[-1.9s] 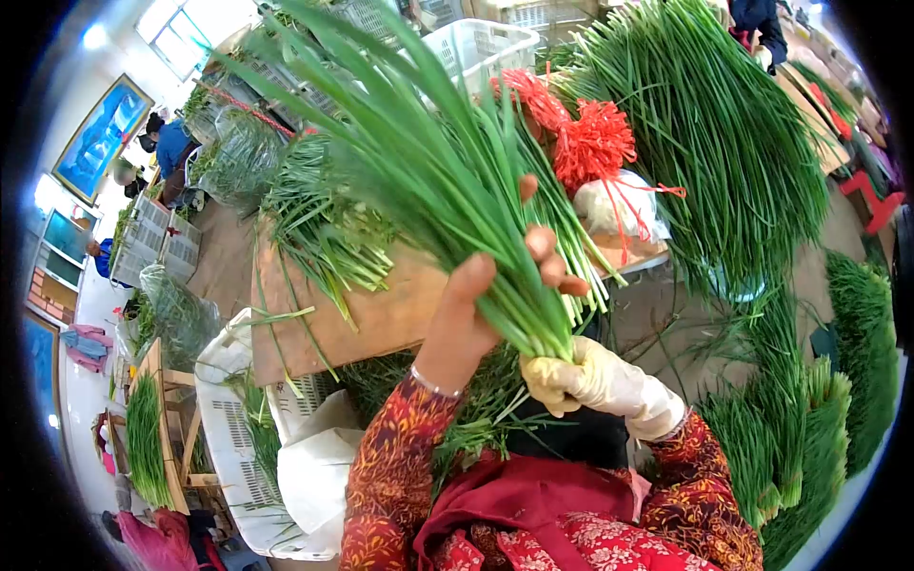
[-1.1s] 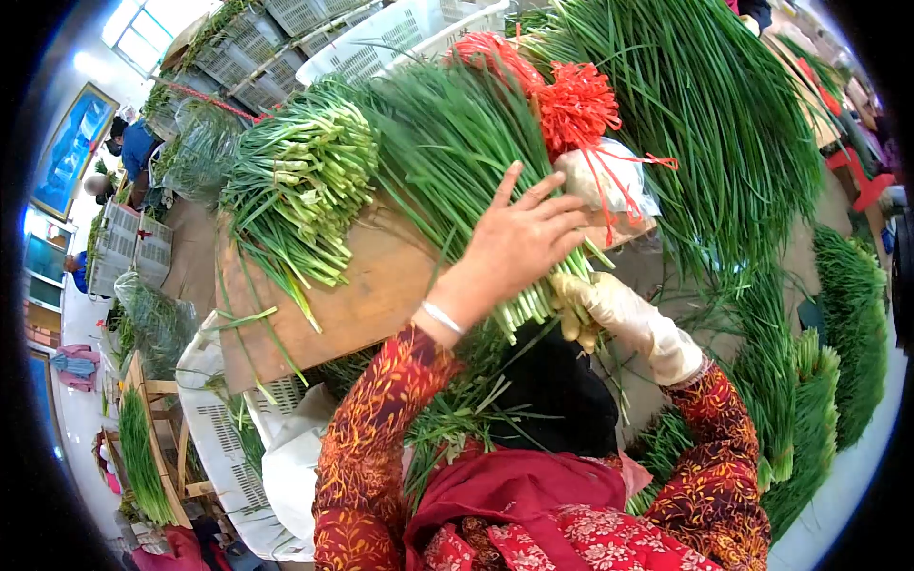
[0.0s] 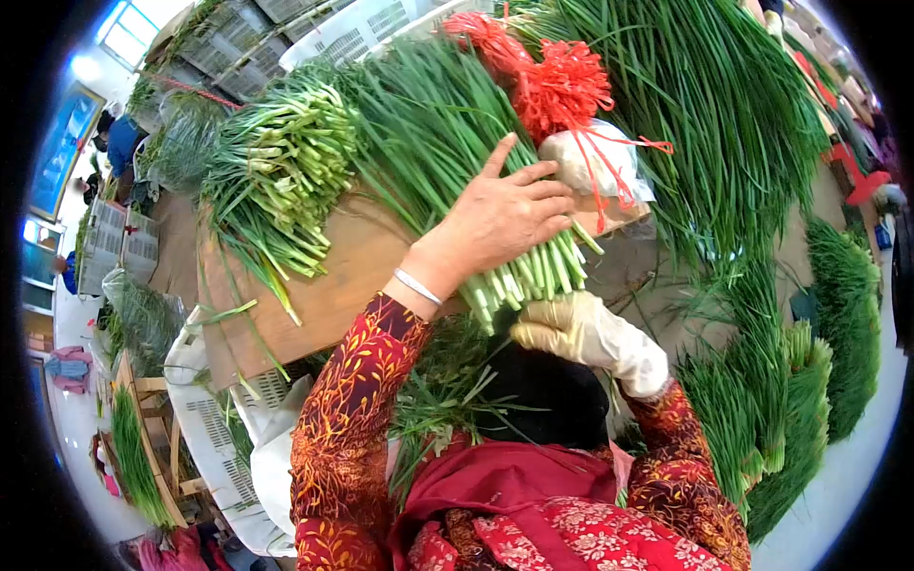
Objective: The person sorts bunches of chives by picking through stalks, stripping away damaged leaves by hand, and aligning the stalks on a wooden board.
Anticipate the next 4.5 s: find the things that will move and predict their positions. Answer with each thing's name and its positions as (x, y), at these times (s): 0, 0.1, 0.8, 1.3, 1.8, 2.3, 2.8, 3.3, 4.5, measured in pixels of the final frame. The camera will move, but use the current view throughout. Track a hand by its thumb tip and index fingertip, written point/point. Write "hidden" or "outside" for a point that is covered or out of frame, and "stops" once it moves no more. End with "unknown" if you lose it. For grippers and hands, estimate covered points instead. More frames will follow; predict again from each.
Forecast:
large bunch of chives: (460, 171) (434, 170) stops
small bunch of chives: hidden hidden hidden hidden hidden (233, 303) (241, 291) (218, 351) (226, 338)
left hand: (567, 226)/(573, 206) (543, 188)/(552, 163) (447, 412)/(446, 412) (279, 402)/(285, 390) (232, 347)/(223, 336) (263, 352)/(274, 337) (251, 332)/(261, 320) (242, 355)/(254, 343) (234, 338)/(242, 326)
right hand: (529, 350)/(536, 348) (554, 391)/(556, 376) (469, 266)/(450, 191) (245, 308)/(243, 295) (287, 420)/(301, 397) (282, 378)/(293, 371) (273, 322)/(288, 307) (271, 356)/(278, 343) (269, 314)/(282, 324)

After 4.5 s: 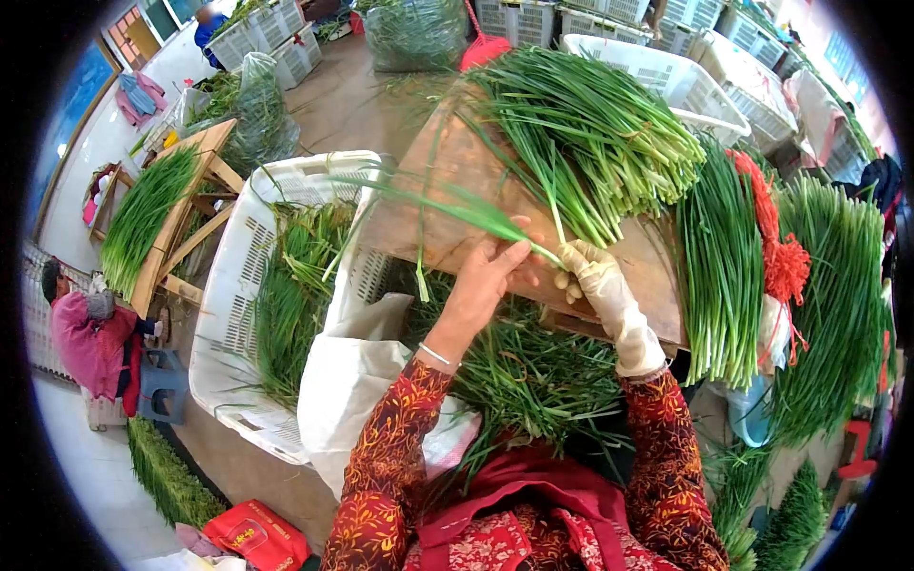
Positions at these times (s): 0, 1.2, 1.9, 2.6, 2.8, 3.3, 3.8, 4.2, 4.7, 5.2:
small bunch of chives: (486, 221) (496, 206) (492, 204) (514, 217) (518, 213) (466, 196) (378, 200) (504, 207) (312, 213) (422, 211)
left hand: (520, 234)/(527, 230) (518, 233)/(529, 236) (501, 238)/(512, 236) (533, 256)/(540, 257) (542, 262)/(547, 258) (483, 246)/(496, 248) (462, 222)/(473, 217) (557, 267)/(564, 269) (393, 206)/(405, 197) (495, 244)/(502, 246)
right hand: (565, 246)/(552, 260) (583, 246)/(596, 236) (568, 258)/(583, 259) (539, 302)/(554, 286) (544, 278)/(552, 275) (543, 346)/(546, 320) (601, 233)/(589, 250) (572, 272)/(560, 281) (540, 376)/(551, 353) (592, 247)/(585, 249)

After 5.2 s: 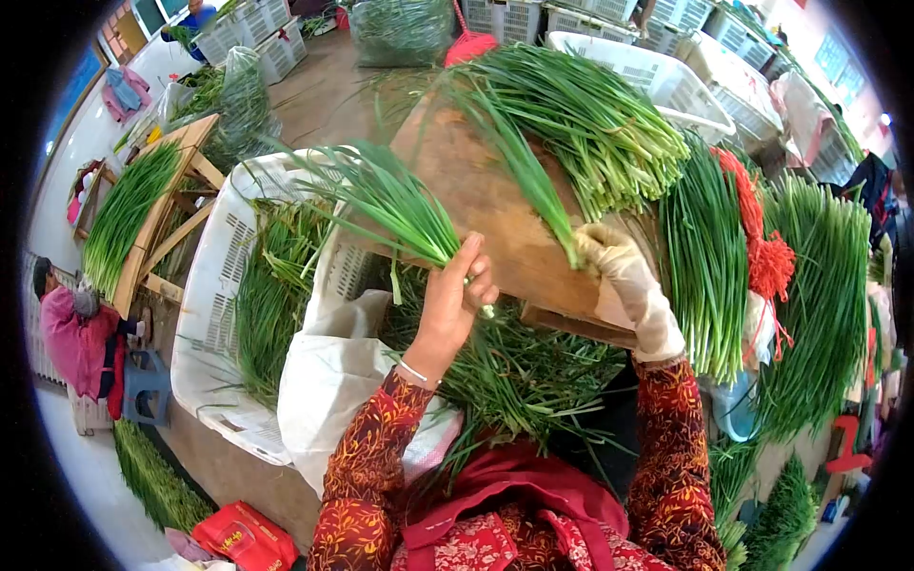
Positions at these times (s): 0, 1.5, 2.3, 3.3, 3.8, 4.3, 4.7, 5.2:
small bunch of chives: (400, 207) (460, 208) (345, 197) (457, 198) (434, 209) (402, 197) (389, 213) (385, 209)
loose handful of chive stalks: (531, 178) (533, 197) (533, 188) hidden hidden hidden hidden hidden
few loose chive stalks: hidden hidden hidden hidden hidden (605, 114) (501, 192) (478, 191)
left hand: (474, 241)/(481, 242) (518, 255)/(526, 248) (434, 225)/(441, 219) (515, 273)/(517, 269) (466, 251)/(475, 244) (466, 233)/(471, 224) (459, 236)/(463, 228) (448, 246)/(449, 252)
right hand: (572, 243)/(565, 246) (543, 285)/(534, 290) (562, 263)/(581, 253) (522, 249)/(513, 246) (546, 391)/(542, 371) (638, 140)/(653, 123) (544, 252)/(554, 250) (513, 278)/(531, 266)

